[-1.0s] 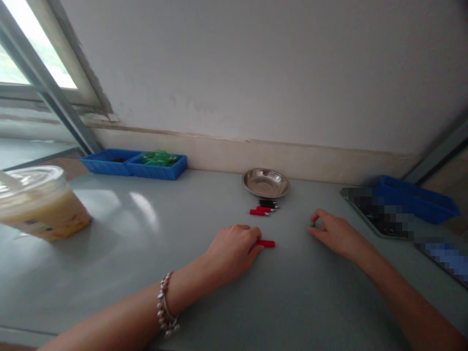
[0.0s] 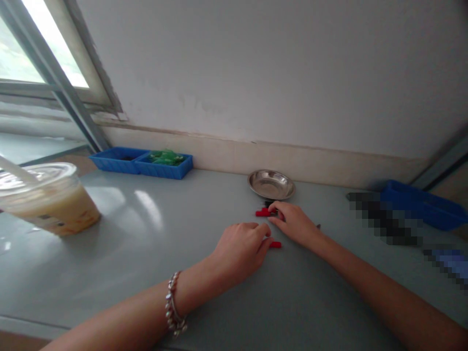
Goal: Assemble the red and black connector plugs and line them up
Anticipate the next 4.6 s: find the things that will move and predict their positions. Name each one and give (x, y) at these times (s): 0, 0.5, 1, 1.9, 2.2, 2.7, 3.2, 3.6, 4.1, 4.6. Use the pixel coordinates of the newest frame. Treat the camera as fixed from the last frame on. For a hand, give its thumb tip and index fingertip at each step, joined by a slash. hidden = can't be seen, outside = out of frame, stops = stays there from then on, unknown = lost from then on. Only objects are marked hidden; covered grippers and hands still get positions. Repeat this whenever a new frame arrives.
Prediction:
red connector plug: (263, 214) (279, 221) (281, 229) (283, 228) (284, 227) (285, 228) (270, 222) (269, 228) (271, 236) (272, 237)
small metal plug tip: (273, 214) (291, 222) (292, 224) (295, 228) (297, 227) (297, 230) (301, 229) (305, 236) stops
left hand: (270, 240)/(266, 243) (269, 233)/(273, 215) (269, 231)/(269, 229) (273, 228)/(271, 232) (271, 227)/(268, 237) (271, 225)/(268, 240) (263, 219)/(259, 226) (264, 227)/(262, 227) (266, 228)/(265, 233) (266, 227)/(266, 228)
right hand: (273, 219)/(269, 214) (288, 224)/(285, 224) (289, 229)/(290, 229) (291, 223)/(293, 235) (291, 233)/(294, 228) (293, 233)/(297, 229) (300, 230)/(298, 231) (307, 239)/(301, 239) (287, 215)/(281, 210) (278, 215)/(277, 213)

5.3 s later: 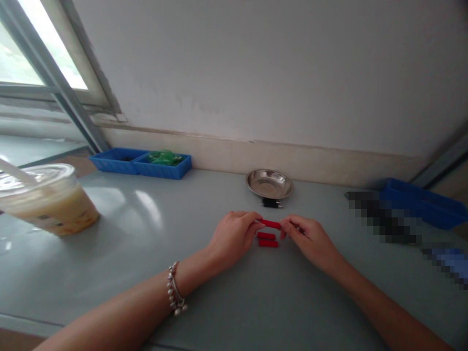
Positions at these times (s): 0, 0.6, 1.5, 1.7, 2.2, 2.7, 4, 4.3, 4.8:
red connector plug: (272, 224) (272, 223) (274, 223) (275, 222) (267, 222) (266, 232) stops
black connector plug: (271, 205) (271, 205) (271, 205) (271, 205) (271, 205) (271, 205) (269, 206) (267, 205) (274, 214)
small metal plug tip: (283, 228) (285, 223) (285, 224) (289, 222) (302, 211) (305, 219) hidden hidden hidden
left hand: (260, 224)/(263, 225) (264, 222)/(262, 230) (265, 224)/(266, 230) (264, 221)/(262, 235) (258, 221)/(255, 226) (263, 231)/(262, 230) (265, 233)/(265, 235) stops
right hand: (281, 221)/(279, 235) (278, 226)/(281, 220) (284, 222)/(282, 222) (284, 224)/(283, 221) (303, 213)/(298, 214) (309, 219)/(303, 222) (275, 209)/(277, 207) (277, 206)/(274, 207) (278, 217)/(278, 214)

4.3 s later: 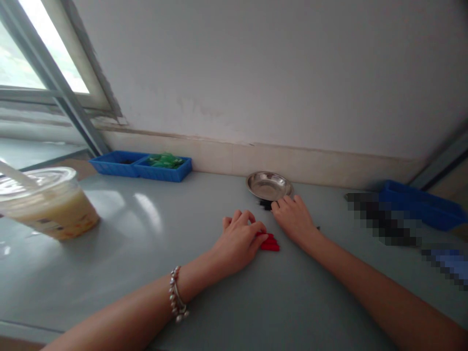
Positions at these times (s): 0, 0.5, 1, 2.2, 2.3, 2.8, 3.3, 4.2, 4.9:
black connector plug: (269, 208) (276, 217) (267, 228) (273, 221) (272, 222) (272, 223) (265, 214) (267, 229) (266, 231)
small metal plug tip: hidden hidden (276, 227) (283, 221) (283, 222) (283, 224) (288, 217) (294, 233) (294, 233)
left hand: (265, 235)/(266, 238) (266, 235)/(264, 239) (263, 231)/(266, 227) (262, 223)/(265, 224) (261, 222)/(265, 224) (261, 219)/(264, 226) (254, 210)/(254, 225) (260, 225)/(261, 228) (260, 225)/(259, 230)
right hand: (278, 209)/(275, 210) (279, 219)/(279, 217) (275, 229)/(272, 225) (283, 221)/(282, 231) (282, 223)/(280, 224) (282, 223)/(283, 224) (289, 220)/(286, 220) (291, 217)/(290, 211) (276, 208)/(278, 208)

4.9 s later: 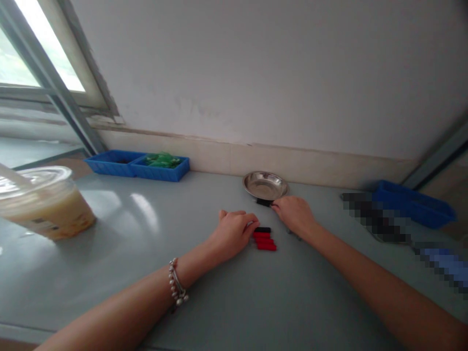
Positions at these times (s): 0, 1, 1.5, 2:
black connector plug: (264, 203) (267, 217) (273, 217) (272, 219)
left hand: (258, 223)/(257, 229) (259, 218)/(261, 218) (260, 219)/(260, 222) (261, 220)/(261, 226)
right hand: (273, 207)/(275, 207) (275, 216)/(278, 231) (282, 214)/(284, 230) (279, 215)/(280, 222)

